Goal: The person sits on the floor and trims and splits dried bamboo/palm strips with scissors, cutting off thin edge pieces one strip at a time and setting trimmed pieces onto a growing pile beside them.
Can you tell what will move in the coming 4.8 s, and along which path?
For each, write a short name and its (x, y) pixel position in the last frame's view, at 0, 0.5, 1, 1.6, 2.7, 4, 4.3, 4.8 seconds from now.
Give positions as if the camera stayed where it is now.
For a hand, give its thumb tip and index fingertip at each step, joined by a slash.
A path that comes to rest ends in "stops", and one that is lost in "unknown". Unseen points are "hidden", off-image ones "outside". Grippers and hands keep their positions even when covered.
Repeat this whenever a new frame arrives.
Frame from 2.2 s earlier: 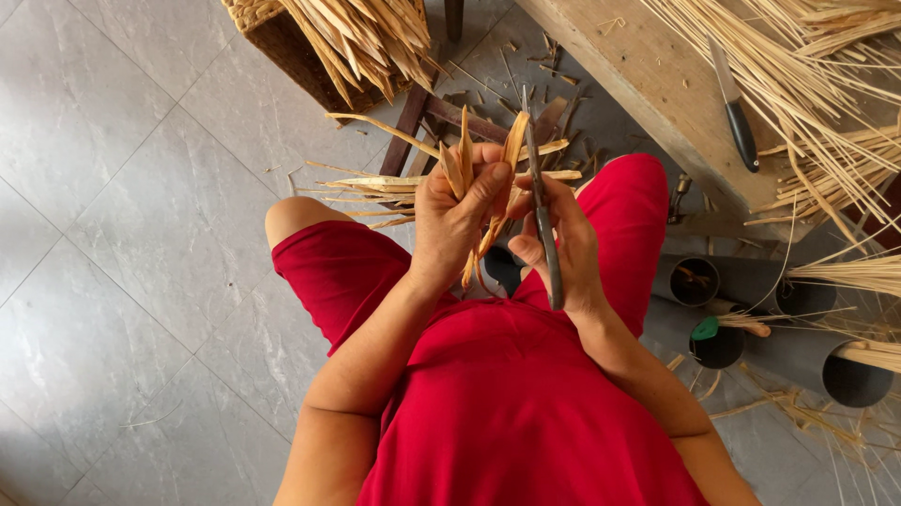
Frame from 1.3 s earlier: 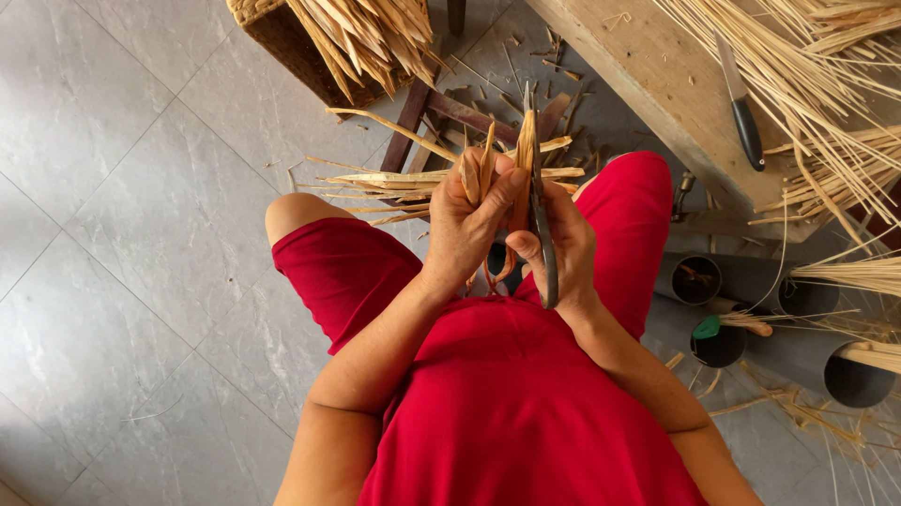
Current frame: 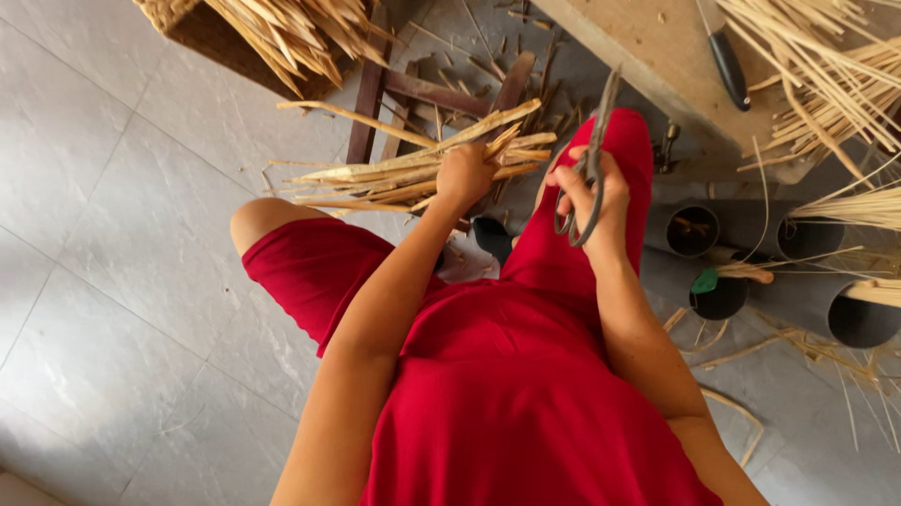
metal scissors with dark handles: (591, 166) (580, 137) (580, 149) (522, 198) (568, 79) (507, 188) (513, 177) (536, 147)
bunch of pointed dried strips: (458, 149) (472, 253) (423, 206) (359, 74) (439, 175) (418, 158) (425, 159) (405, 156)
long bent dried strip: hidden (532, 157) (521, 121) (439, 107) (487, 195) (478, 170) (484, 173) (493, 187)
left hand: (502, 158)/(490, 152) (498, 259)/(503, 243) (453, 181)/(467, 164) (388, 27)/outside (489, 172)/(494, 162) (464, 150)/(470, 146) (472, 155)/(480, 151) (452, 155)/(486, 138)
right hand: (562, 170)/(571, 157) (543, 149)/(557, 126) (533, 185)/(547, 147) (498, 215)/(503, 182) (502, 121)/(536, 79) (473, 222)/(488, 159) (478, 213)/(498, 158) (505, 198)/(491, 168)

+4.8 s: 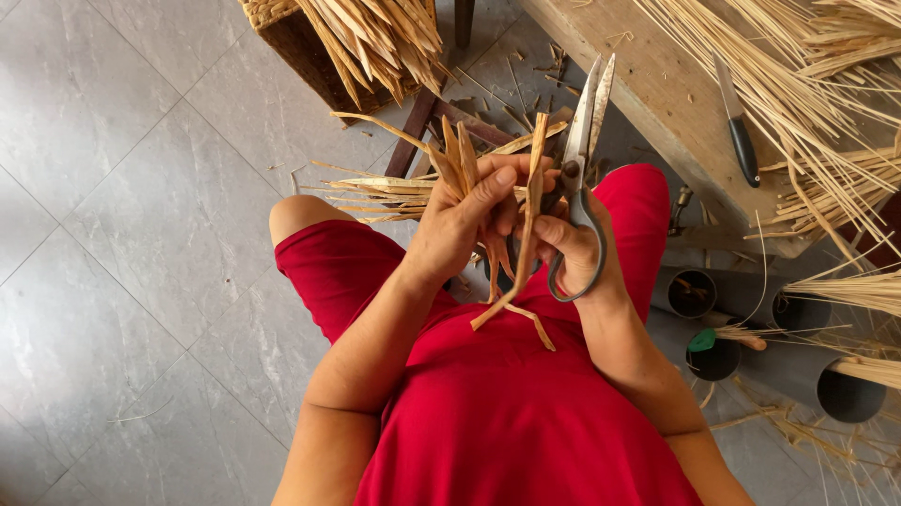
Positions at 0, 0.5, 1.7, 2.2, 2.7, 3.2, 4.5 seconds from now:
metal scissors with dark handles: (576, 183) (549, 212) (548, 212) (599, 192) (642, 203) (630, 217) (607, 190)
bunch of pointed dried strips: (459, 169) (461, 164) (473, 171) (373, 157) (395, 149) (465, 177) (500, 240)
long bent dried strip: (532, 211) (524, 198) (529, 209) (445, 213) hidden hidden hidden
wide dried strip: hidden hidden hidden hidden hidden (523, 147) (567, 218)
left hand: (503, 175)/(534, 166) (510, 172)/(512, 164) (518, 184)/(520, 175) (400, 139)/(402, 129) (476, 118)/(473, 97) (488, 164)/(487, 161) (534, 266)/(529, 246)
right hand: (542, 222)/(529, 196) (529, 247)/(526, 196) (527, 237)/(525, 197) (591, 212)/(569, 193) (637, 205)/(617, 200) (616, 218)/(605, 210) (538, 224)/(573, 179)

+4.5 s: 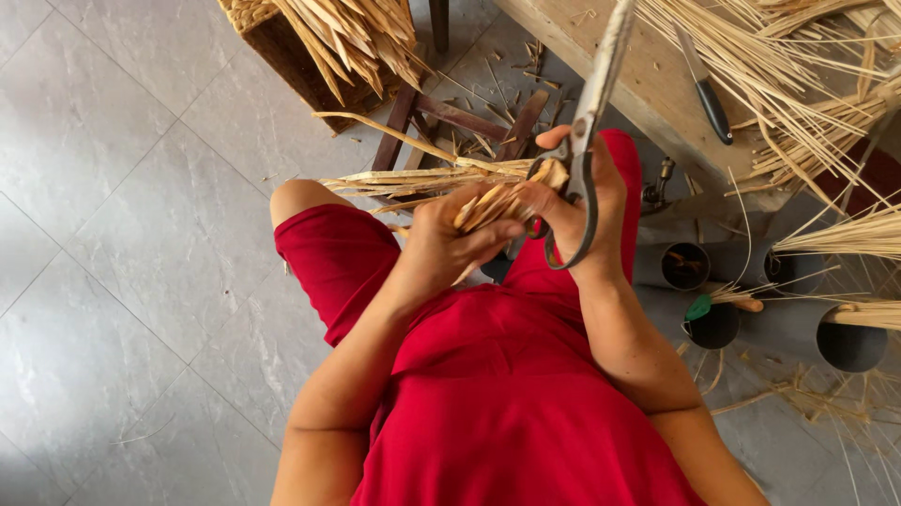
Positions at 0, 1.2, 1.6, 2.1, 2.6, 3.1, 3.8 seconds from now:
metal scissors with dark handles: (580, 148) (513, 248) (523, 250) (546, 229) (538, 229) (517, 262) (523, 257)
bunch of pointed dried strips: (481, 208) (438, 226) (450, 237) (439, 245) (445, 247) (434, 239) (447, 241)
wide dried strip: (545, 180) (486, 201) (500, 214) (498, 233) (494, 228) (487, 221) (503, 234)
left hand: (516, 230)/(511, 213) (482, 223)/(485, 228) (497, 239)/(491, 239) (485, 243)/(499, 238) (491, 246)/(490, 233) (482, 232)/(484, 230) (493, 244)/(488, 240)
right hand: (516, 188)/(547, 142) (482, 290)/(509, 218) (495, 288)/(510, 223) (518, 269)/(519, 228) (496, 271)/(503, 230) (497, 300)/(498, 235) (508, 292)/(501, 251)

